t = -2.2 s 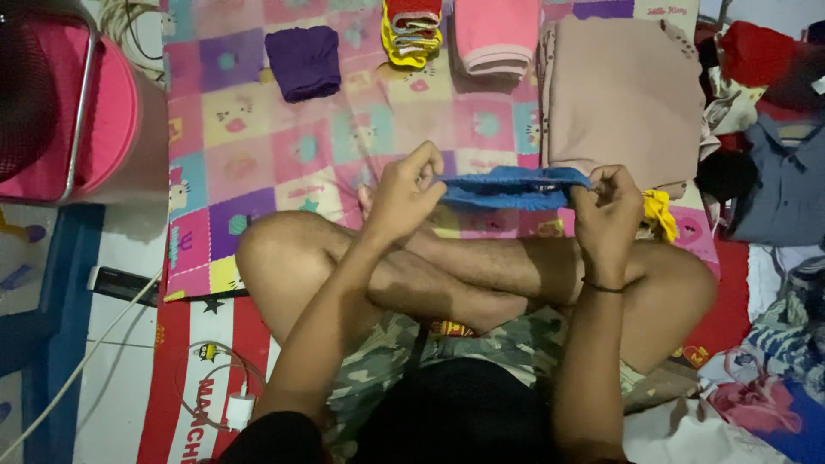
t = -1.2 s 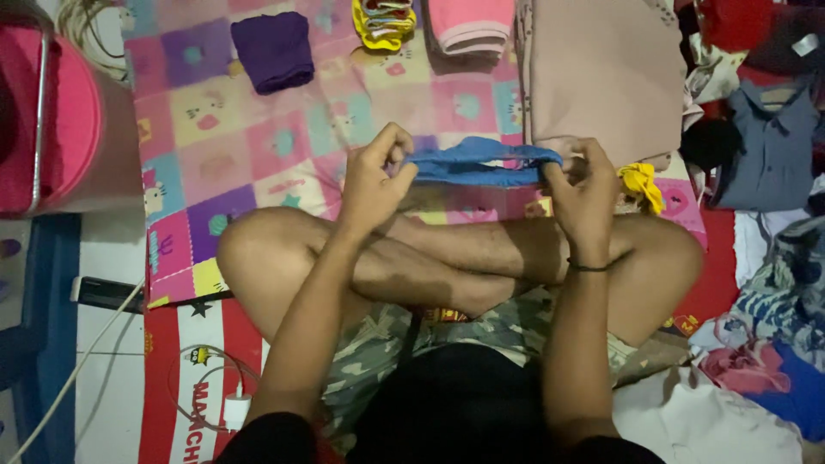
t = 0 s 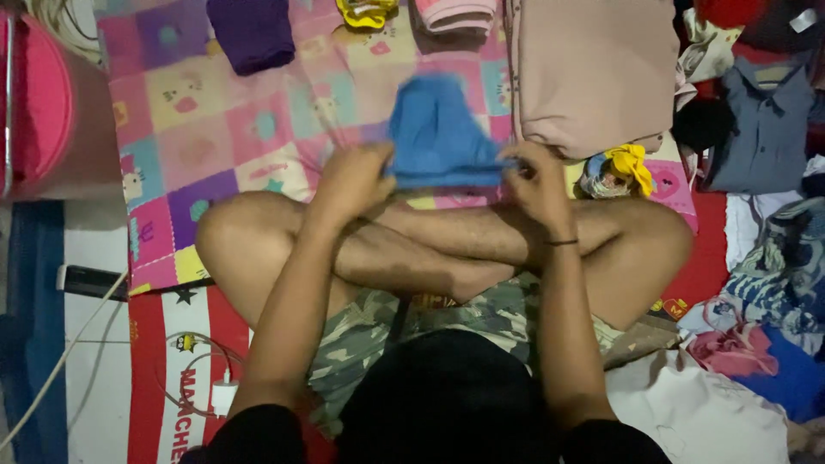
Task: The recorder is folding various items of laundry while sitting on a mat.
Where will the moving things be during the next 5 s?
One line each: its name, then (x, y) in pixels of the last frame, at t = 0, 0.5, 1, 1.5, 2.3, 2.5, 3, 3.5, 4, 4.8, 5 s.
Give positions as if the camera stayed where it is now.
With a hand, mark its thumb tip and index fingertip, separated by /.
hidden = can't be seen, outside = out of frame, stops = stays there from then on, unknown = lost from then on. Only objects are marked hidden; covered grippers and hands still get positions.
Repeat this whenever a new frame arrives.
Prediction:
blue briefs: (438, 135) (423, 158) (456, 168) (458, 103) (437, 142) (434, 143) (437, 146) (430, 142) (444, 146) (441, 144) (449, 158)
left hand: (395, 170)/(390, 151) (391, 203)/(396, 195) (393, 159)/(382, 146) (388, 142)/(393, 114) (400, 163)/(401, 150) (391, 161)/(391, 157) (404, 143)/(408, 120) (408, 116)/(397, 83) (396, 152)/(397, 144) (435, 116)/(425, 89) (430, 159)/(434, 142)
right hand: (508, 171)/(504, 158) (483, 188)/(489, 174) (535, 165)/(538, 150) (542, 140)/(535, 125) (461, 125)/(463, 108) (452, 110)/(459, 105) (446, 120)/(448, 94) (444, 130)/(449, 96) (476, 95)/(482, 88) (454, 109)/(453, 96) (464, 150)/(456, 142)

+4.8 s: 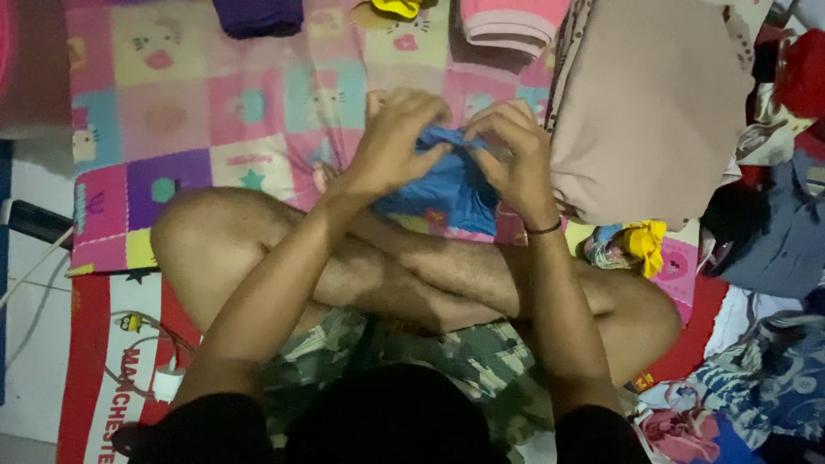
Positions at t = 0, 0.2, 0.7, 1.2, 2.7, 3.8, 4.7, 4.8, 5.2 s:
blue briefs: (449, 184) (454, 197) (454, 194) (437, 183) (455, 182) (452, 194) (442, 197) (442, 199) (448, 202)
left hand: (449, 150)/(445, 118) (432, 190)/(441, 173) (419, 180)/(421, 156) (400, 166)/(384, 147) (444, 193)/(426, 191) (444, 193)/(422, 169) (438, 224)/(427, 184) (432, 228)/(426, 191) (453, 213)/(452, 197)
right hand: (473, 148)/(475, 134) (473, 194)/(467, 185) (493, 197)/(495, 172) (477, 201)/(476, 185) (443, 196)/(451, 188) (456, 209)/(466, 184) (441, 206)/(449, 181) (438, 210)/(447, 179) (440, 214)/(450, 179)

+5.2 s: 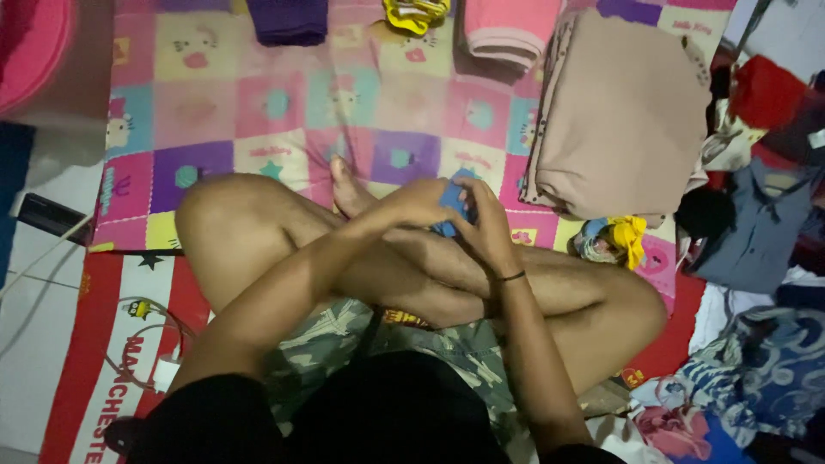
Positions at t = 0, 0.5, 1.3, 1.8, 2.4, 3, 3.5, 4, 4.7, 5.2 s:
blue briefs: (454, 204) (440, 127) outside (414, 15) (416, 4) outside (409, 17) (477, 169) (634, 291) (747, 219)
stack of folded red and yellow underwear: (416, 14) (416, 14) (416, 14) (416, 14) hidden hidden (404, 54) (448, 158) (644, 256) (775, 183)
left hand: (458, 214)/(456, 202) (456, 139)/(436, 123) (437, 108)/(423, 93) (423, 79)/(403, 69) (423, 30)/(400, 5) (432, 9)/(397, 40) (406, 16)/(411, 3) (478, 161)/(446, 124) (633, 293)/(621, 228) (761, 208)/(773, 148)
right hand: (447, 213)/(458, 180) (426, 181)/(447, 126) (396, 44)/outside (384, 72)/(404, 11) (415, 8)/outside (449, 5)/outside (433, 26)/(432, 23) (509, 177)/(515, 149) (651, 323)/(668, 290) (770, 225)/(799, 198)

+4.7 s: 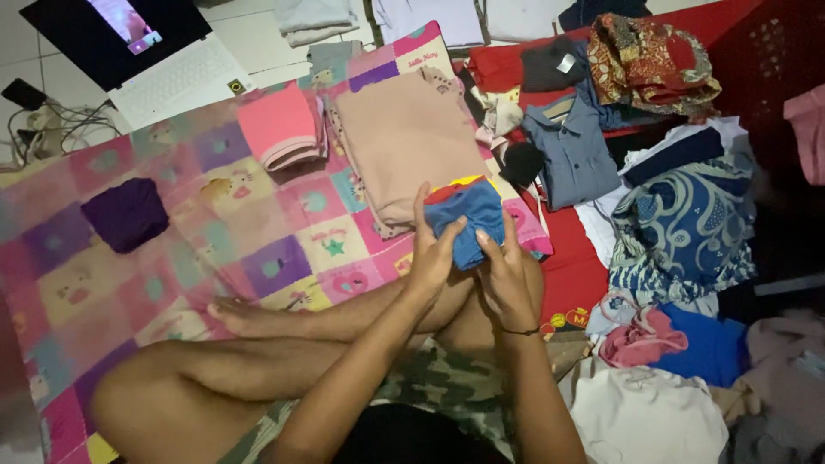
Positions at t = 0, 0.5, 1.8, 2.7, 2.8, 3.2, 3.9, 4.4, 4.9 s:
blue briefs: (467, 219) (498, 125) (504, 82) (501, 94) (493, 94) (492, 95) (492, 71) (492, 67) (492, 35)
stack of folded red and yellow underwear: (454, 192) (495, 82) (473, 63) (488, 58) (488, 64) (489, 67) (475, 63) (463, 60) (463, 60)
left hand: (461, 221)/(429, 184) (491, 113)/(470, 76) (499, 71)/(486, 67) (493, 81)/(496, 54) (507, 95)/(489, 60) (503, 111)/(478, 65) (497, 105)/(478, 43) (441, 158)/(424, 99) (362, 264)/(357, 245)
right hand: (485, 233)/(494, 203) (513, 119)/(521, 91) (511, 52)/(504, 70) (514, 70)/(508, 89) (509, 75)/(500, 90) (511, 68)/(499, 100) (494, 49)/(504, 32) (491, 75)/(509, 42) (467, 217)/(481, 198)

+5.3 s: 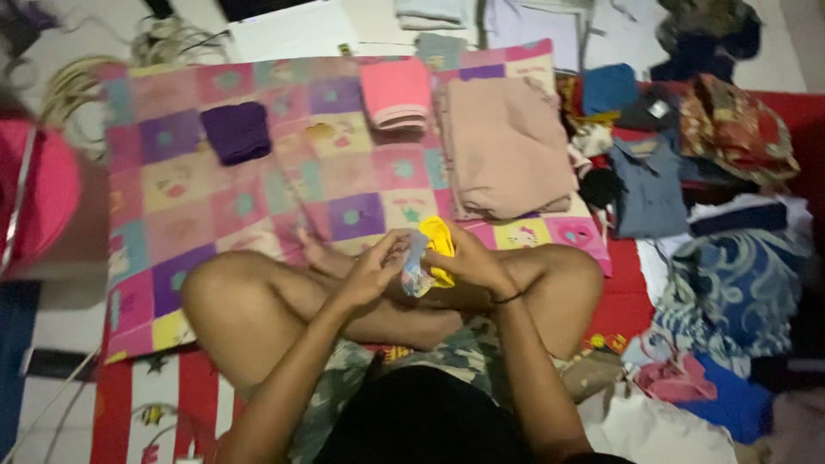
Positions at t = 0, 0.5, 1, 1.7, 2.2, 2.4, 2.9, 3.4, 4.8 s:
yellow briefs with printed front: (428, 255) (381, 233) (401, 231) (390, 234) (369, 251) (383, 243) (416, 227) (404, 234) (351, 171)
left hand: (407, 256)/(410, 228) (343, 219)/(358, 206) (362, 246)/(365, 249) (363, 265)/(356, 248) (361, 233)/(367, 215) (360, 233)/(366, 228) (379, 237)/(360, 230) (392, 244)/(390, 224) (302, 198)/(302, 182)
right hand: (423, 257)/(422, 233) (416, 249)/(415, 230) (445, 219)/(449, 214) (422, 232)/(428, 221) (382, 265)/(385, 261) (409, 250)/(412, 232) (446, 219)/(439, 206) (430, 231)/(439, 225) (430, 192)/(434, 191)

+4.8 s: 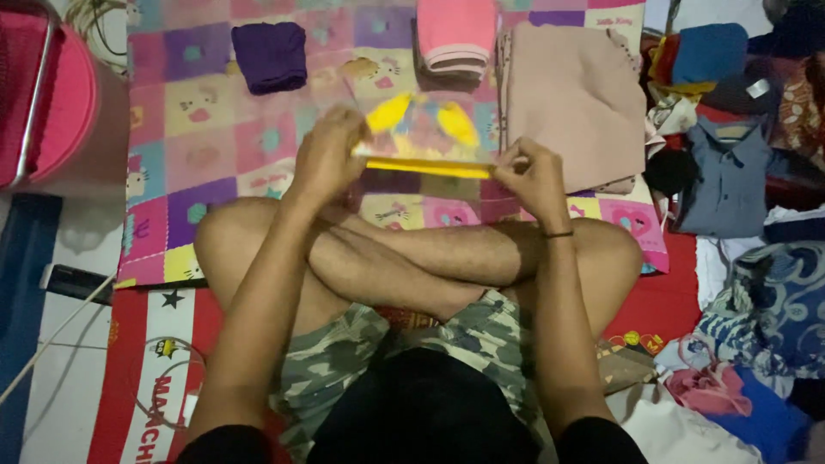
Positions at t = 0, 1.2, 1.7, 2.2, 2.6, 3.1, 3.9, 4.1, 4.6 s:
yellow briefs with printed front: (420, 134) (425, 167) (421, 168) (437, 175) (433, 184) (430, 186) (423, 188) (422, 189) (438, 183)
left hand: (357, 154)/(361, 136) (395, 186)/(388, 170) (407, 189)/(406, 165) (422, 184)/(418, 162) (418, 207)/(409, 194) (410, 206)/(403, 198) (379, 194)/(363, 188) (382, 191)/(372, 190) (399, 162)/(395, 173)
right hand: (499, 168)/(504, 168) (454, 157)/(456, 143) (435, 129)/(435, 114) (446, 177)/(443, 177) (448, 196)/(444, 178) (445, 190)/(446, 177) (441, 192)/(439, 182) (422, 207)/(417, 197) (432, 194)/(431, 181)

